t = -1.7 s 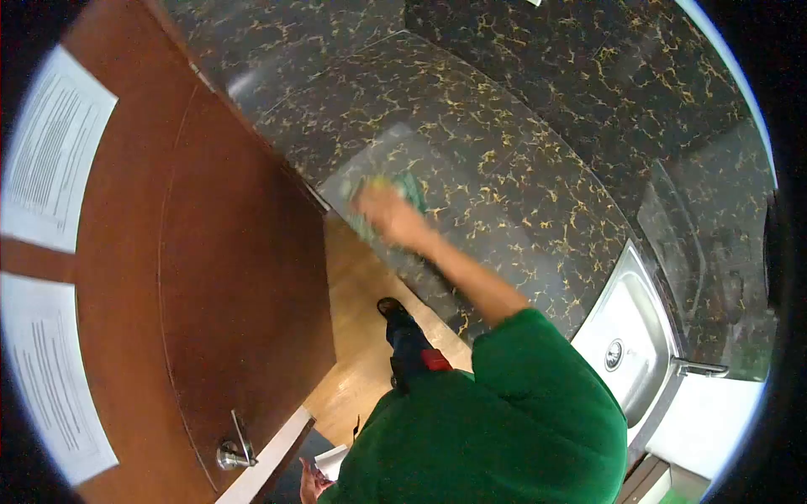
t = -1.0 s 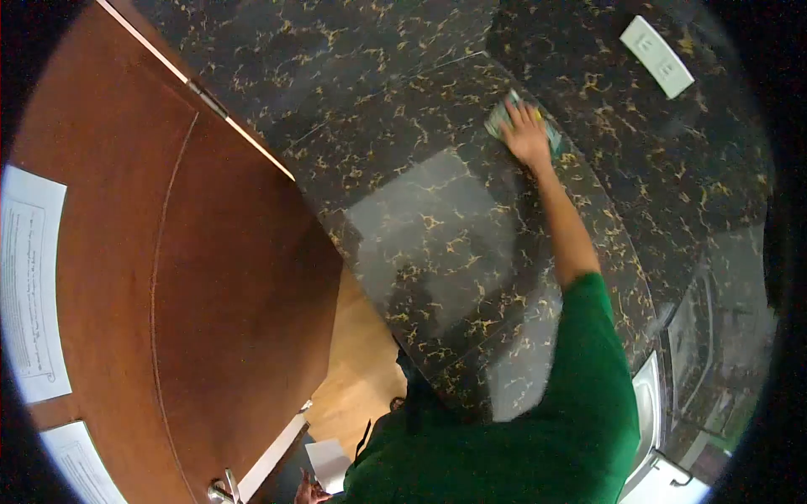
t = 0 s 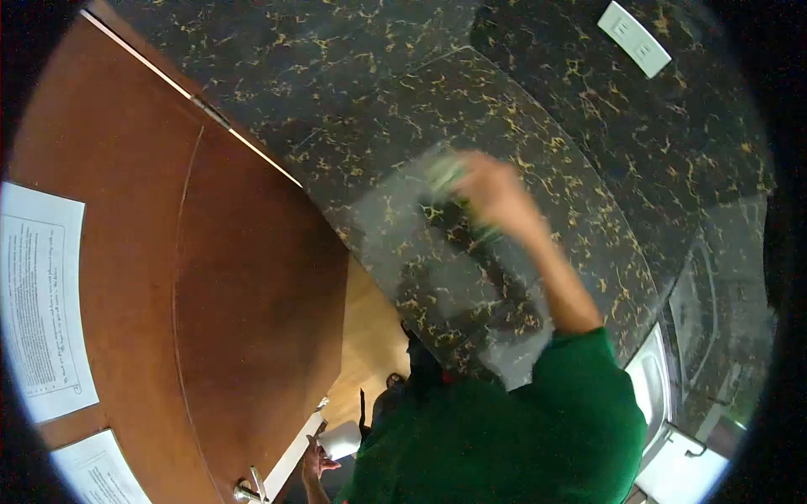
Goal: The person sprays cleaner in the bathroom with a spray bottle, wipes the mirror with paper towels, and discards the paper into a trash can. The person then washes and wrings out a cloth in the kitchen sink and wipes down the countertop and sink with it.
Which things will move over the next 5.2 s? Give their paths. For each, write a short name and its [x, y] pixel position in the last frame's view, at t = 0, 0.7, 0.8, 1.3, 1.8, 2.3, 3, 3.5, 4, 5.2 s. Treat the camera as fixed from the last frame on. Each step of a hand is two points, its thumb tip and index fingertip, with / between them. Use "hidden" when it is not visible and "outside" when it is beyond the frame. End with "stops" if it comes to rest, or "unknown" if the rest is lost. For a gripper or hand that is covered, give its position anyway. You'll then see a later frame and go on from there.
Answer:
green and yellow striped cloth: [454, 192] [446, 326] [555, 263] [427, 312] [554, 414] [483, 127] [567, 430] [546, 466] [587, 502] [696, 379]
white paper roll: [339, 440] [322, 409] [328, 408] [330, 411] [296, 299] [391, 144] [411, 118] [425, 147] [432, 141] [432, 141]
left hand: [307, 438]/[329, 447] [290, 413]/[312, 424] [293, 425]/[311, 431] [283, 426]/[318, 428] [246, 415]/[274, 356] [463, 145]/[419, 145] [457, 97]/[429, 104] [522, 163]/[499, 134] [630, 382]/[627, 353] [692, 387]/[697, 372]
right hand: [462, 186]/[452, 168] [456, 318]/[446, 297] [563, 262]/[564, 234] [411, 336]/[403, 312] [527, 419]/[551, 401] [462, 134]/[470, 114] [558, 423]/[580, 420] [540, 452]/[558, 455] [593, 492]/[600, 496] outside

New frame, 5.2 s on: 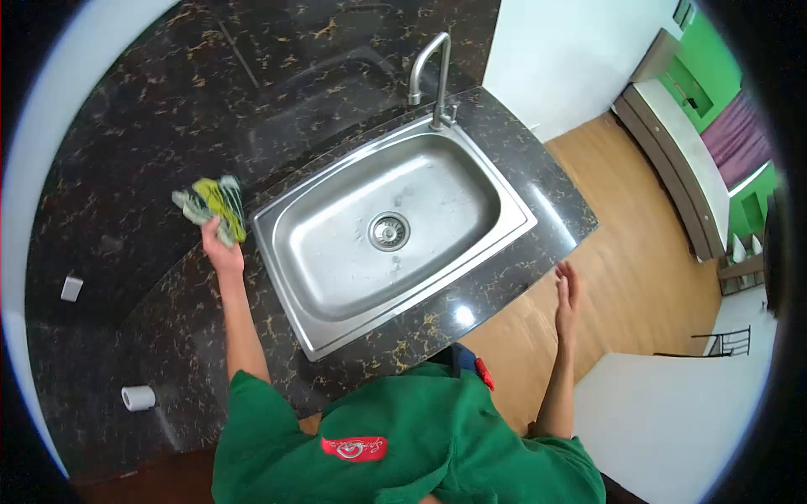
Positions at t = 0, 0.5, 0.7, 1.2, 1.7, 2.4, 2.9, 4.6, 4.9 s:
green and yellow striped cloth: [214, 207] [417, 129] [354, 157] [312, 305] [490, 219] [489, 202] [402, 161] [461, 207] [459, 199]
left hand: [212, 219]/[213, 204] [435, 135]/[417, 111] [368, 170]/[357, 141] [332, 313]/[317, 303] [504, 213]/[486, 211] [505, 191]/[477, 187] [403, 148]/[395, 150] [414, 188]/[406, 184] [463, 209]/[470, 191]
right hand: [562, 280]/[566, 263] [586, 238]/[586, 226] [589, 209]/[587, 199] [567, 190]/[566, 183] [567, 189]/[567, 184] [560, 188]/[564, 180] [565, 192]/[566, 183] unknown

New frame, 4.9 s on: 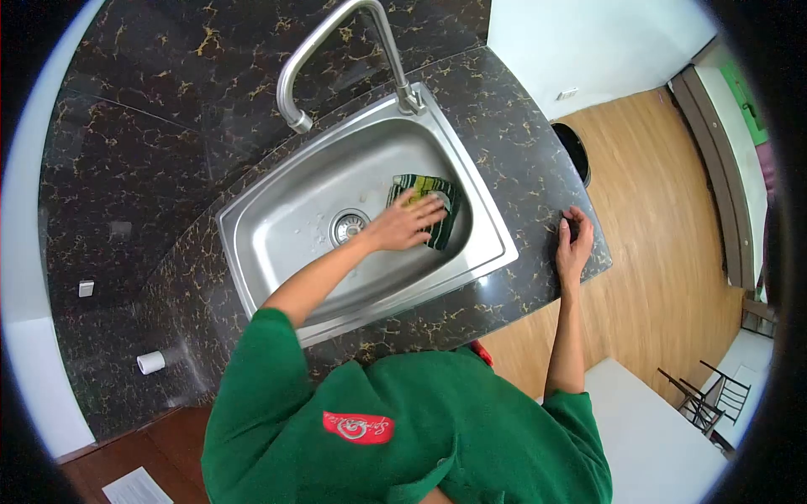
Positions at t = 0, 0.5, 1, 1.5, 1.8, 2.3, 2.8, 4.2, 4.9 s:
green and yellow striped cloth: [424, 209] [307, 219] [387, 253] [364, 248] [344, 232] [347, 245] [359, 249] [404, 269] [335, 254]
left hand: [424, 226]/[437, 202] [326, 232]/[318, 208] [415, 268]/[390, 244] [359, 259]/[354, 238] [342, 244]/[352, 224] [336, 250]/[344, 241] [337, 258]/[345, 240] [380, 275]/[399, 267] [333, 266]/[333, 249]
right hand: [567, 222]/[574, 211] [567, 220]/[573, 209] [565, 223]/[571, 210] [564, 224]/[570, 213] [565, 223]/[572, 211] [565, 223]/[572, 213] [564, 224]/[571, 212] [557, 223]/[568, 208] [564, 258]/[571, 246]

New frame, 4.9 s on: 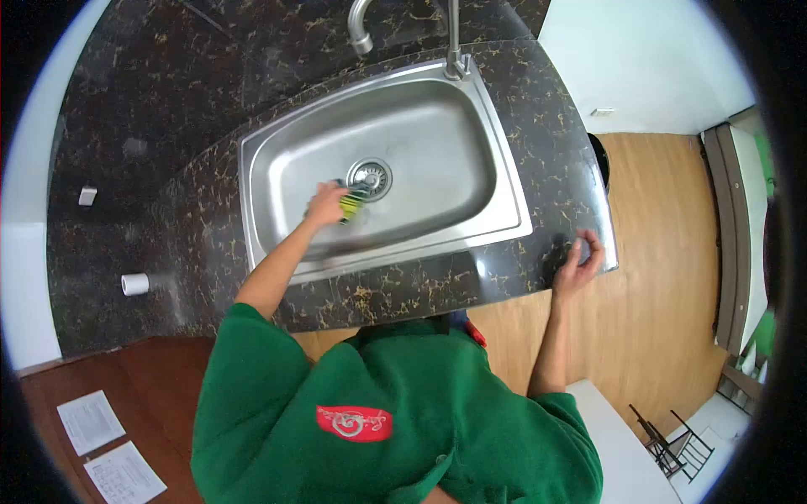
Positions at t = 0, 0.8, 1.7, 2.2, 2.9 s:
green and yellow striped cloth: [349, 199] [445, 147] [332, 267] [320, 365] [514, 423]
left hand: [345, 209]/[349, 193] [268, 301]/[279, 296] [245, 316]/[255, 321] [318, 368]/[299, 339] [514, 427]/[517, 423]
right hand: [579, 240]/[587, 230] [443, 134]/[450, 124] [335, 267]/[327, 257] [346, 380]/[318, 363] [514, 423]/[525, 416]

